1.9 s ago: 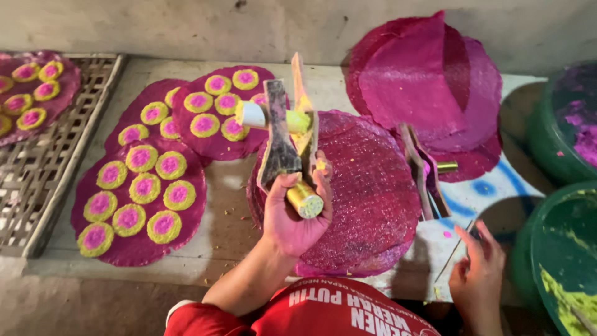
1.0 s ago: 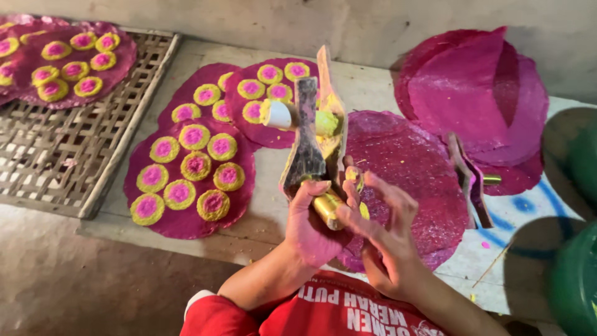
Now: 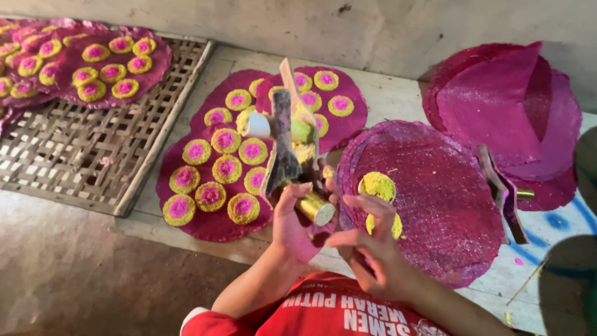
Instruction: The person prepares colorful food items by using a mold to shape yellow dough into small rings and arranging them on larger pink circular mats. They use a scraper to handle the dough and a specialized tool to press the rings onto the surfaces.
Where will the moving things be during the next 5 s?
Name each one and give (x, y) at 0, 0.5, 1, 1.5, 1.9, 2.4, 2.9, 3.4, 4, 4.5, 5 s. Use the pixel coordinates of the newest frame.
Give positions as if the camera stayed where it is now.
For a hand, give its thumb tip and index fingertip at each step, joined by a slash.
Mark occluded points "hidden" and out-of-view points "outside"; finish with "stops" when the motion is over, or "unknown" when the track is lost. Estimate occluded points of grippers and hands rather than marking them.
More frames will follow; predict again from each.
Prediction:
wooden press half with brass barrel: (285, 170) (299, 194) (276, 189) (277, 184) (278, 195) (283, 190) (295, 185) (325, 175) (354, 175) (459, 220) (526, 222)
wooden press half with white plunger: (298, 129) (322, 154) (299, 148) (305, 142) (308, 151) (312, 149) (324, 146) (348, 137) (378, 139) (501, 191) (567, 182)
white ring mold: (377, 189) (377, 189) (377, 189) (377, 189) (377, 191) (445, 181) (463, 181) stops
round lump of yellow dough: (377, 188) (377, 188) (377, 188) (377, 188) (377, 188) (377, 188) (411, 188) (426, 199) (483, 185) (483, 220) (562, 226)
left hand: (304, 184)/(324, 178) (313, 226)/(334, 198) (302, 207)/(306, 180) (305, 201)/(310, 177) (308, 211)/(311, 190) (313, 207)/(316, 191) (324, 202)/(328, 183) (348, 188)/(350, 179) (369, 181)/(361, 165) (477, 239)/(471, 216) (540, 236)/(544, 212)
right hand: (352, 250)/(337, 242) (348, 222)/(352, 210) outside outside (358, 212)/(398, 167) (412, 203)/(460, 172) (406, 192)/(408, 181) (430, 196)/(427, 181) (530, 176)/(485, 170) outside outside

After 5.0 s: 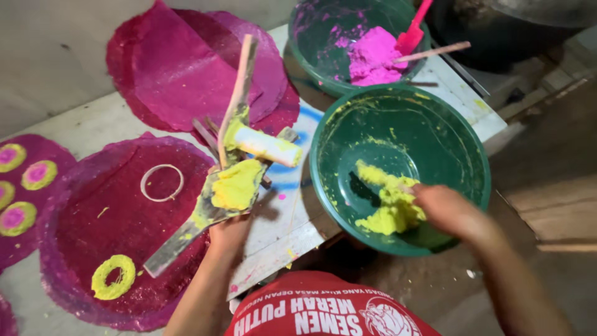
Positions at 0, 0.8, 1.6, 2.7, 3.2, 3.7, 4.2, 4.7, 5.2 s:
wooden press half with brass barrel: (231, 191) (217, 208) (63, 291) outside (79, 218) (118, 220) (121, 285) (82, 324) (232, 163)
wooden press half with white plunger: (235, 136) (230, 168) (69, 243) outside (41, 164) (140, 166) (136, 251) (66, 328) (269, 177)
white ring mold: (162, 183) (162, 183) (162, 183) (162, 183) (162, 183) (162, 183) (162, 183) (162, 183) (185, 194)
wooden scraper stick: (403, 187) (231, 217) outside (59, 302) (128, 258) (425, 242) (393, 253) stops
left hand: (253, 193)/(238, 173) (224, 212)/(209, 188) (82, 290)/(40, 261) (5, 258)/outside (103, 218)/(33, 193) (147, 236)/(147, 217) (136, 317)/(139, 273) outside/(105, 308) (181, 187)/(170, 175)
right hand: (413, 199)/(411, 197) (254, 224)/(249, 212) (43, 319)/(32, 302) (119, 294)/(103, 279) (171, 269)/(167, 250) (425, 248)/(441, 234) (133, 260)/(162, 177) (86, 335)/(51, 302) (251, 244)/(254, 202)

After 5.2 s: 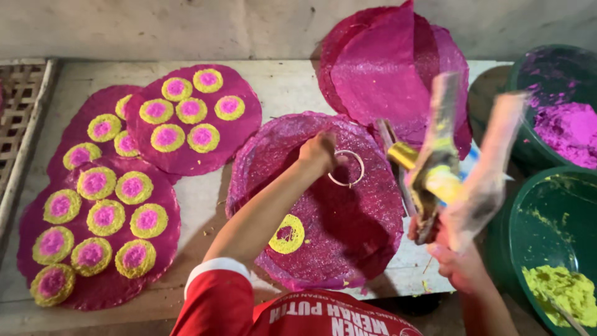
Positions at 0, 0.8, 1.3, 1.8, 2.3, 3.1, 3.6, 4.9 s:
wooden press half with brass barrel: (431, 168) (395, 165) (292, 218) (274, 183) (293, 176) (353, 155) (397, 167) (421, 178)
wooden press half with white plunger: (474, 201) (440, 189) (335, 200) (296, 164) (309, 158) (379, 145) (437, 168) (461, 191)
white ring mold: (346, 168) (287, 188) (260, 182) (260, 182) (260, 182) (260, 182) (275, 187) (300, 150)
left hand: (342, 159)/(333, 143) (281, 211)/(284, 207) (206, 162)/(257, 137) (207, 139)/(220, 135) (229, 130)/(242, 127) (261, 148)/(271, 138) (269, 210)/(272, 188) (297, 167)/(292, 165)
right hand: (431, 252)/(427, 211) (400, 234)/(389, 197) (362, 209)/(332, 222) (329, 173)/(331, 203) (335, 170)/(347, 197) (408, 155)/(385, 185) (462, 196)/(398, 200) (480, 225)/(413, 206)

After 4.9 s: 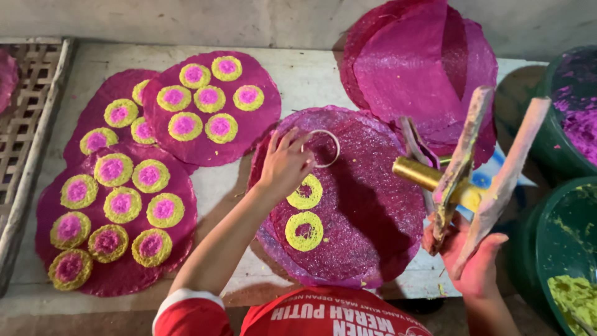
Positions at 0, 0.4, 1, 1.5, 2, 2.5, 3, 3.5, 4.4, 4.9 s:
wooden press half with brass barrel: (448, 187) (341, 185) (320, 155) (319, 144) (340, 135) (396, 130) (449, 166) (330, 298) (367, 214) (441, 217)
wooden press half with white plunger: (491, 203) (368, 169) (333, 138) (331, 128) (350, 120) (420, 134) (473, 178) (355, 311) (517, 296) (499, 194)
white ring mold: (321, 148) (318, 152) (312, 158) (312, 158) (312, 158) (318, 161) (328, 166) (384, 207) stops
wooden scraper stick: hidden hidden hidden hidden hidden hidden hidden (562, 329) (562, 329) (513, 301)
left hand: (314, 165)/(309, 162) (269, 109)/(320, 107) (256, 104)/(275, 106) (256, 84)/(274, 94) (273, 86)/(297, 88) (326, 178)/(302, 135) (336, 189)/(314, 139) (333, 290)/(345, 270) (366, 252)/(372, 238) (453, 247)/(460, 234)
right hand: (511, 242)/(435, 214) (398, 178)/(370, 193) (356, 147)/(367, 173) (348, 139)/(355, 151) (370, 134)/(393, 152) (445, 160)/(401, 166) (487, 210)/(433, 202) outside/(391, 294) outside (564, 304)/(583, 302)

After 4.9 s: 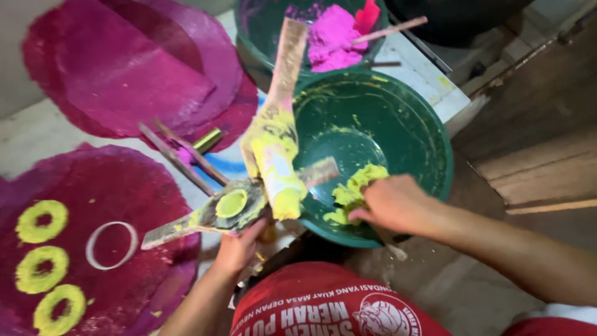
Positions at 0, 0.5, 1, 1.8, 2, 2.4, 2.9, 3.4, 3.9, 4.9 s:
wooden press half with brass barrel: (233, 205) (286, 172) (303, 173) (300, 158) (308, 150) (324, 137) (267, 126) (350, 174) (292, 183) outside
wooden press half with white plunger: (272, 149) (305, 120) (336, 146) (321, 121) (331, 93) (338, 76) (293, 72) (448, 139) (395, 182) (122, 325)
wooden scraper stick: (378, 224) (397, 187) (351, 176) (370, 161) (360, 136) (367, 143) (391, 196) hidden hidden hidden
left hand: (263, 224)/(265, 207) (299, 165)/(287, 140) (317, 181)/(321, 164) (314, 166)/(303, 143) (300, 131)/(303, 114) (330, 141)/(300, 93) (294, 143)/(291, 136) (360, 211)/(373, 181) (303, 199)/(286, 168) outside
right hand: (352, 220)/(374, 204) (431, 193)/(412, 188) (392, 190)/(382, 179) (423, 181)/(405, 161) (416, 166)/(399, 134) (394, 179)/(382, 158) (407, 209)/(395, 195) (507, 118)/(438, 92) (428, 161)/(402, 113) outside/(143, 328)

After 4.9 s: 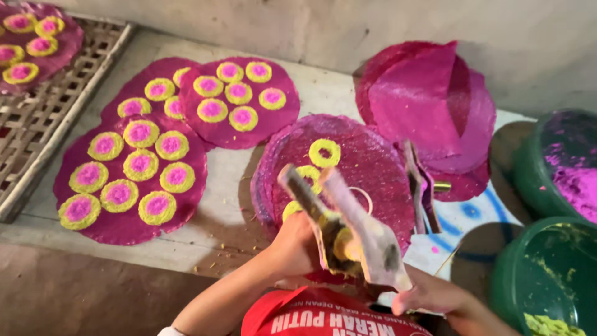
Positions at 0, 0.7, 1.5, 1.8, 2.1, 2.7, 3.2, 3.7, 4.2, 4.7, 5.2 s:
wooden press half with brass barrel: (336, 243) (416, 175) (407, 174) (385, 171) (353, 178) (319, 185) (318, 180) (302, 181) (316, 168) (335, 156) (371, 159)
wooden press half with white plunger: (375, 247) (458, 190) (447, 190) (423, 180) (388, 182) (337, 164) (334, 163) (316, 168) (330, 155) (357, 150) (396, 158)
white ring mold: (355, 203) (333, 202) (308, 215) (303, 207) (301, 198) stops
stack of round magenta mats: (334, 196) (326, 187) (324, 175) stops
left hand: (342, 256)/(350, 229) (253, 197)/(244, 173) (298, 239)/(301, 234) (294, 227)/(297, 219) (299, 214)/(302, 195) (241, 138)/(257, 139) (249, 142)/(262, 140) (227, 140)/(244, 141) (245, 127)/(273, 125) (297, 193)/(277, 163) (316, 214)/(278, 179)
right hand: (404, 306)/(361, 257) (432, 239)/(413, 204) (424, 237)/(405, 204) (406, 227)/(388, 197) (404, 214)/(363, 210) (369, 163)/(364, 198) (356, 168)/(373, 199) (341, 173)/(349, 199) (353, 164)/(354, 178) (379, 163)/(368, 182) (418, 173)/(381, 187)

